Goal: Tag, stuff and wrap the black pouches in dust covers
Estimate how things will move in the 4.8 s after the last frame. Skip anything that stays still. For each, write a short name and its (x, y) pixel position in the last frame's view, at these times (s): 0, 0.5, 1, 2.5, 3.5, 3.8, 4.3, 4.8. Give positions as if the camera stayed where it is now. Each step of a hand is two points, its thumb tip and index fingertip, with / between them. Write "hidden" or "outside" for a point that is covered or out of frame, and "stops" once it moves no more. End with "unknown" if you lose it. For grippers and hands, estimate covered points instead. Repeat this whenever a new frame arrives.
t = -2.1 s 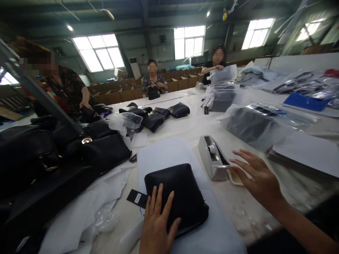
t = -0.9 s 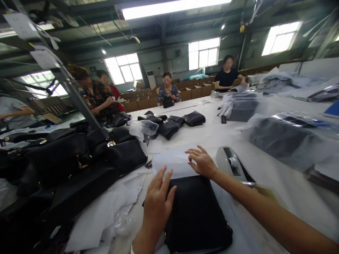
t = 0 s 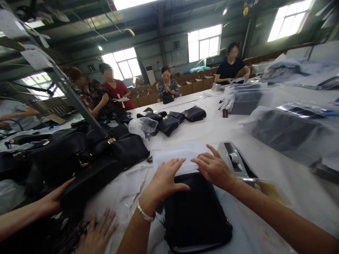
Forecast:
large white translucent wrapping sheet: (185, 167) (192, 199) outside outside (205, 243) (204, 241) (202, 240) (203, 248)
left hand: (183, 176)/(184, 157) (171, 210)/(183, 200) (197, 233)/(198, 212) (196, 232)/(197, 212) (204, 240)/(200, 221) (204, 236)/(202, 232) (198, 228)/(198, 242) (199, 229)/(201, 241)
right hand: (199, 166)/(191, 162) (220, 204)/(207, 202) (234, 247)/(217, 236) outside (241, 232)/(242, 228) (240, 229)/(236, 223) outside outside

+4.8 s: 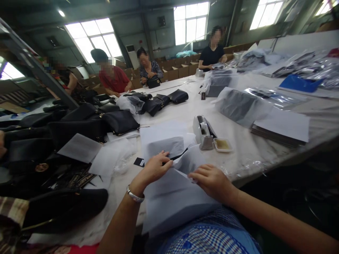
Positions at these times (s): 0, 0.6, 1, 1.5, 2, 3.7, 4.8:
large white translucent wrapping sheet: (176, 178) (174, 169) (173, 162) (170, 153) (170, 152) (171, 155) (171, 156)
left hand: (172, 162)/(173, 169) (172, 161)/(172, 168) (170, 162)/(172, 167) (173, 161)/(171, 155) (158, 150)/(160, 153) (173, 156)/(175, 150) (171, 156)/(174, 149)
right hand: (194, 179)/(188, 176) (200, 196)/(193, 196) (194, 156)/(191, 156) (180, 148)/(179, 151) (179, 144)/(180, 146) (206, 142)/(205, 144) (174, 142)/(180, 136)

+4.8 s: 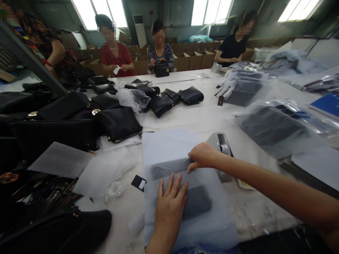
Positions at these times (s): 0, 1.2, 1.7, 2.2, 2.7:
left hand: (183, 194)/(188, 183) (181, 194)/(188, 184) (164, 188)/(176, 173) (158, 183)/(164, 167) (157, 183)/(160, 165)
right hand: (188, 171)/(196, 162) (233, 179)/(231, 182) (236, 183)/(236, 187) (174, 187)/(177, 186) (166, 182)/(170, 166)

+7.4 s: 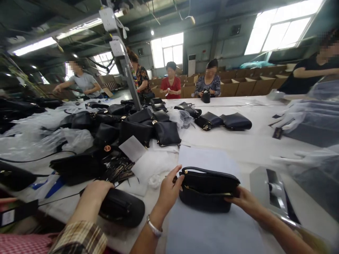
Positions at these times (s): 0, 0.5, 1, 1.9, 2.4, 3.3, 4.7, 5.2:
black pouch with gold charm: (208, 190) (207, 189) (208, 190) (209, 191) (204, 184) stops
small white foam sheet: hidden hidden (146, 166) (145, 166) (206, 197) (197, 208) (185, 209) (183, 208)
left hand: (182, 175)/(183, 167) (179, 189)/(179, 186) (185, 207)/(185, 203) (156, 162)/(156, 161) (173, 192)/(169, 182) (188, 208)/(184, 199) (188, 208)/(187, 212) (182, 206)/(185, 212)
right hand: (224, 195)/(220, 186) (236, 202)/(239, 197) (188, 203)/(182, 194) (188, 209)/(184, 200) (208, 209)/(207, 182) (195, 207)/(189, 207) unknown

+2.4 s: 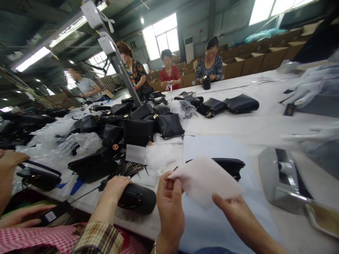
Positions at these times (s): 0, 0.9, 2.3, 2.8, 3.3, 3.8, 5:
small white foam sheet: (207, 180) (202, 192) (191, 194) (188, 193) (189, 189) (190, 185) (195, 197)
left hand: (176, 179)/(172, 171) (194, 193)/(191, 185) (195, 193)/(195, 197) (188, 191)/(192, 197) (186, 197)/(188, 183) (185, 203)/(187, 183) (197, 198)/(193, 197)
right hand: (211, 192)/(211, 168) (201, 192)/(196, 192) unknown

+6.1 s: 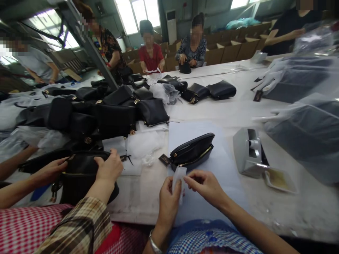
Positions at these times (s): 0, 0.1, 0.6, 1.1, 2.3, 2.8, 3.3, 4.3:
left hand: (180, 179)/(181, 183) (180, 180)/(180, 182) (180, 180)/(180, 181) (179, 180)/(179, 183) (180, 180)/(182, 182) (181, 183)/(182, 185) (182, 181)/(182, 183) (180, 194)/(177, 191)
right hand: (186, 178)/(187, 184) (182, 173)/(186, 181) (185, 175)/(184, 178) (192, 182)/(191, 185) (178, 176)/(179, 181) (181, 171)/(180, 179) (181, 201)/(186, 203) (262, 160)/(259, 161)

